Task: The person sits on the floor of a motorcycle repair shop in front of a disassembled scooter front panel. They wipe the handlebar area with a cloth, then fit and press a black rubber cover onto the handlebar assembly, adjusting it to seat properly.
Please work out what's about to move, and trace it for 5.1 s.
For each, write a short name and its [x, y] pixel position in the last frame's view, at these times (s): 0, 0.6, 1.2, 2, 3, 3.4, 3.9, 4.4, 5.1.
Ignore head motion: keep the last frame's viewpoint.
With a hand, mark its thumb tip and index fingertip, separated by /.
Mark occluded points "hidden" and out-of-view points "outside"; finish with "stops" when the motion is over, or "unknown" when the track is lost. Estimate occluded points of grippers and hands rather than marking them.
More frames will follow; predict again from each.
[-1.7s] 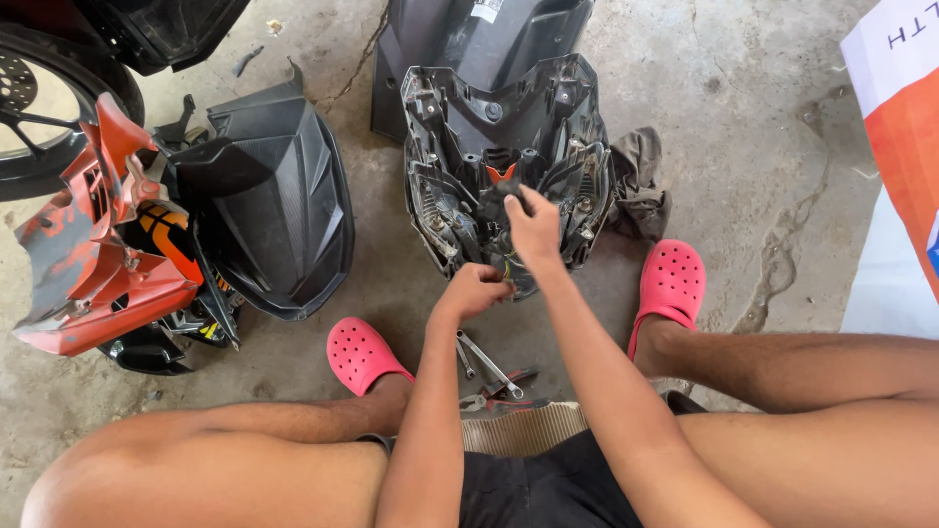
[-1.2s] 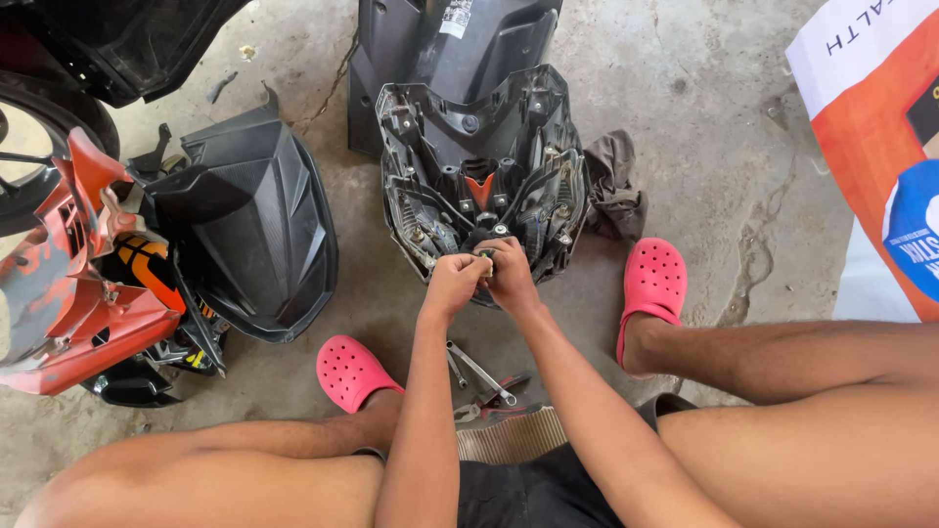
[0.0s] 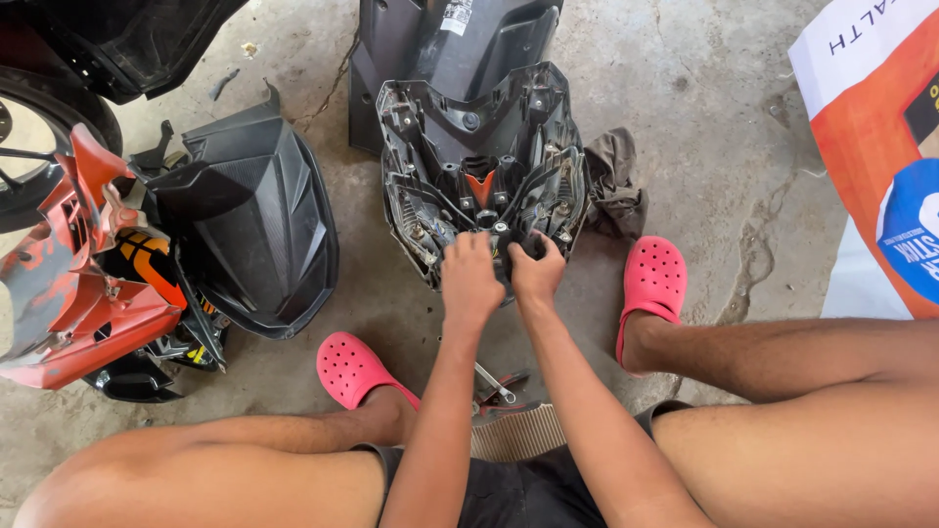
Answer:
small black wiping cloth: [528, 245] [518, 239] [516, 233] [524, 218] [500, 236] [523, 233] [543, 196] [501, 217] [477, 244]
left hand: [483, 278]/[484, 247] [508, 270]/[502, 243] [514, 261]/[502, 252] [508, 256]/[510, 267] [509, 270]/[503, 271] [511, 258]/[513, 265] [511, 261]/[514, 263] [483, 269]/[486, 241] [480, 282]/[473, 271]
right hand: [514, 247]/[533, 232] [533, 229]/[537, 228] [528, 220]/[526, 221] [542, 202]/[524, 207] [515, 218]/[515, 232] [536, 204]/[532, 218] [547, 207]/[547, 182] [503, 229]/[498, 215] [487, 260]/[483, 243]

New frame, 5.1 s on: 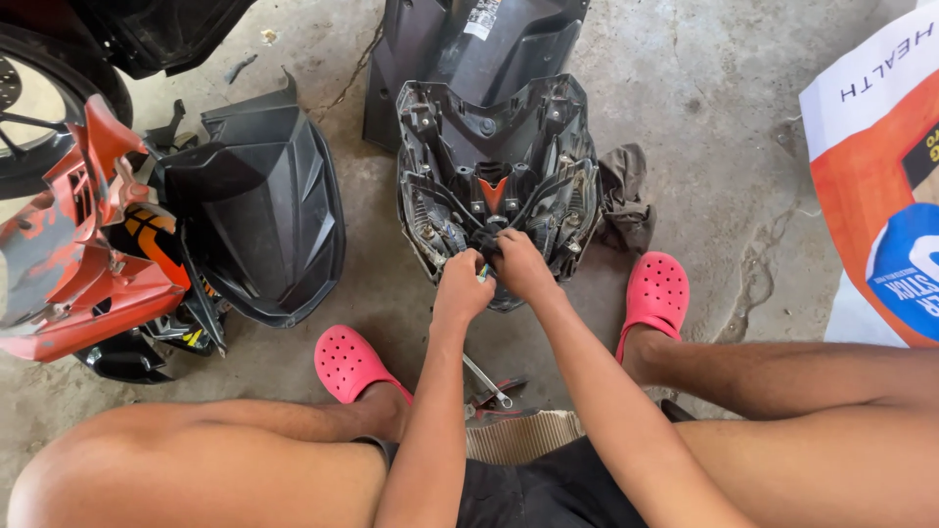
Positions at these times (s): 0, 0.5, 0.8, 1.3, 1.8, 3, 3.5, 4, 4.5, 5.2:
left hand: [489, 281]/[483, 269] [491, 274]/[483, 265] [492, 272]/[485, 264] [492, 274]/[485, 265] [490, 273]/[484, 265] [491, 275]/[484, 268] [490, 275]/[485, 268] [490, 275]/[487, 266] [491, 276]/[486, 268] [498, 277]/[485, 290]

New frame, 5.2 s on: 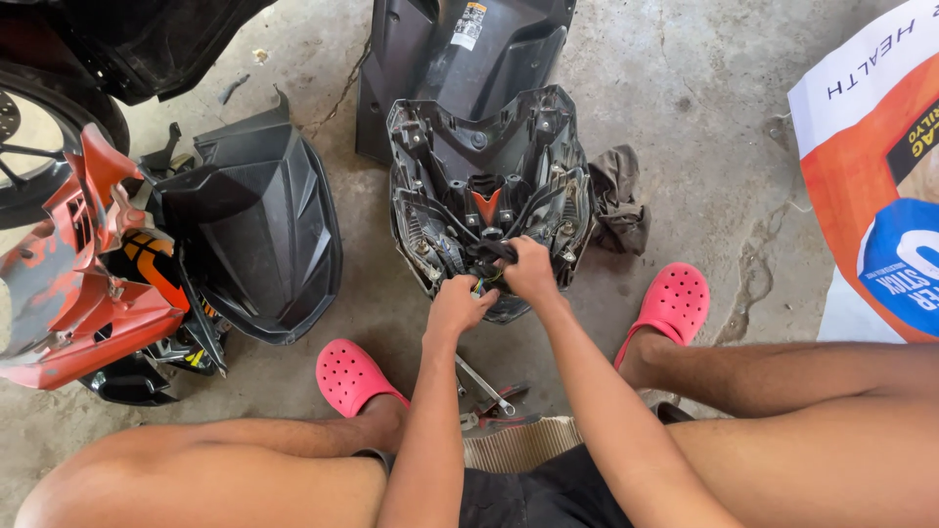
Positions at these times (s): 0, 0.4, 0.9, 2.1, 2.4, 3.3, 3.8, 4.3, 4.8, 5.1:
small black wiping cloth: [496, 252] [486, 258] [517, 240] [505, 281] [487, 308] [519, 310] [504, 318] [496, 319] [542, 308] [556, 300]
left hand: [492, 293]/[480, 306] [494, 292]/[480, 304] [473, 243]/[476, 254] [433, 261]/[402, 253] [445, 263]/[404, 253] [453, 278]/[406, 261] stops
right hand: [494, 263]/[504, 253] [486, 269]/[490, 258] [509, 248]/[509, 250] [494, 289]/[497, 290] [478, 311]/[481, 301] [514, 306]/[515, 294] [505, 331]/[503, 314] [495, 332]/[495, 317] [538, 294]/[548, 297] [544, 284]/[558, 287]

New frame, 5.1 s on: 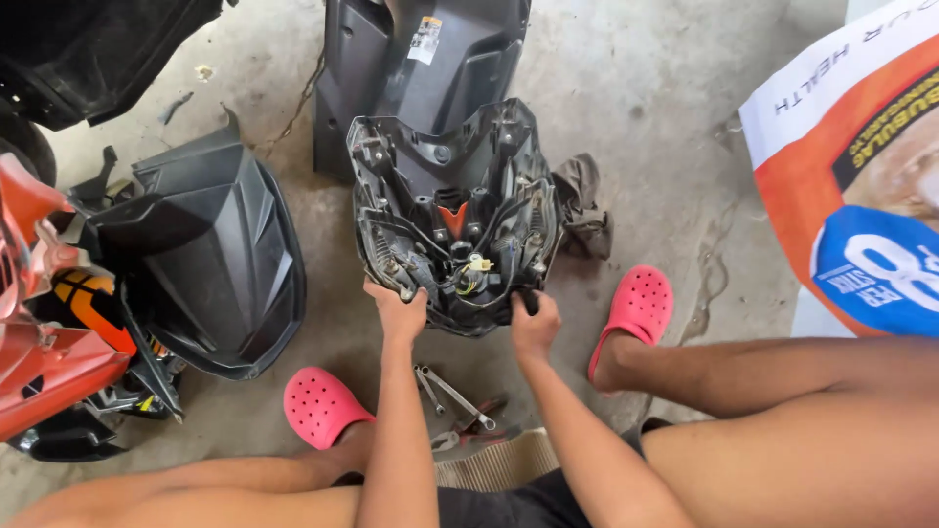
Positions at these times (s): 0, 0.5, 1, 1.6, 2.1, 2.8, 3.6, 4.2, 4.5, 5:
small black wiping cloth: [527, 301] [504, 297] [449, 276] [427, 278] [485, 275] [522, 258] [510, 194] [519, 223] [530, 198] [530, 206]
left hand: [422, 280]/[370, 267] [427, 276]/[373, 266] [409, 267]/[375, 271] stops
right hand: [514, 286]/[528, 288] [495, 288]/[500, 293] [439, 279]/[454, 296] [424, 308]/[422, 267] [504, 292]/[487, 282] [518, 286]/[527, 269] [520, 214]/[525, 216] [503, 243]/[526, 236] [536, 212]/[544, 210] [540, 211]/[541, 208]

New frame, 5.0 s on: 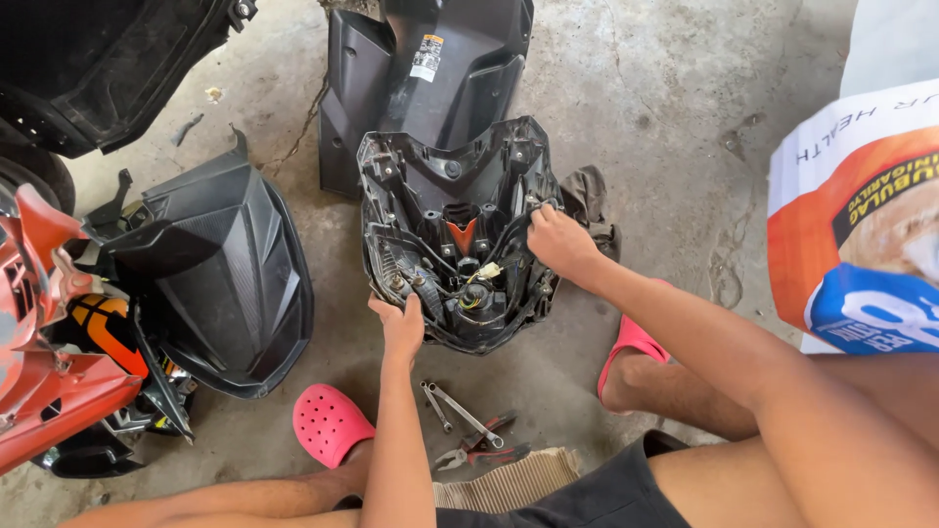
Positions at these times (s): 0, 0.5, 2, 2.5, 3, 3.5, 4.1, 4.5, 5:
small black wiping cloth: [531, 224] [530, 223] [444, 254] [440, 242] [422, 254] [418, 248] [419, 228] [426, 211] [428, 208]
left hand: [411, 295]/[377, 292] [413, 294]/[377, 290] [437, 314]/[436, 284] stops
right hand: [541, 229]/[543, 226] [538, 230]/[539, 231] [450, 256]/[448, 258] [436, 244]/[436, 244] [433, 251]/[424, 250] [432, 243]/[424, 239] [421, 240]/[415, 217] [424, 214]/[416, 203] [426, 218]/[423, 208]

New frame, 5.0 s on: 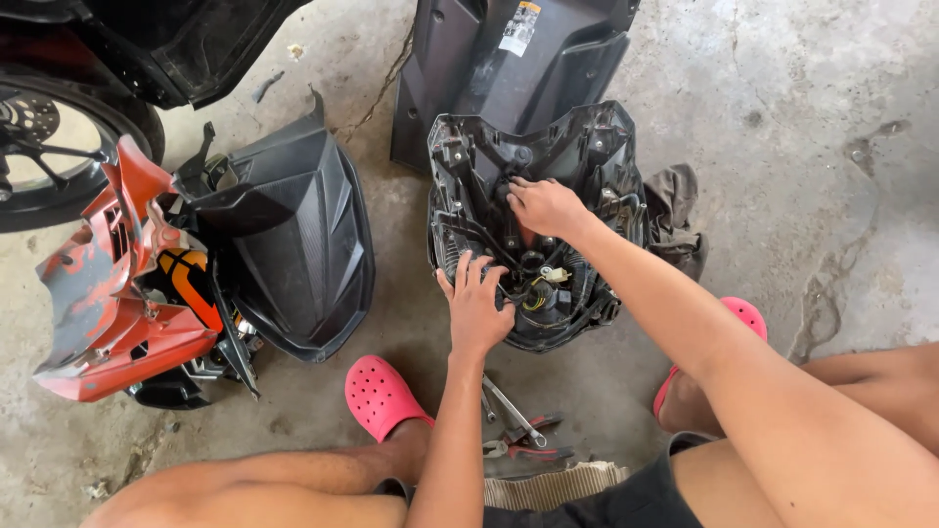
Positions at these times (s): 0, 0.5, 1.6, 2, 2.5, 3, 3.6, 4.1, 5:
small black wiping cloth: [508, 188] [556, 152] [522, 141] [519, 146] [473, 141] [478, 133] [449, 154] [443, 166] [447, 173]
right hand: [505, 199]/[503, 188] [544, 171]/[548, 170] [521, 174]/[521, 145] [517, 164]/[518, 157] [485, 164]/[474, 129] [473, 154]/[472, 134] [451, 183]/[457, 172] [452, 195]/[453, 180] [447, 186]/[448, 170]

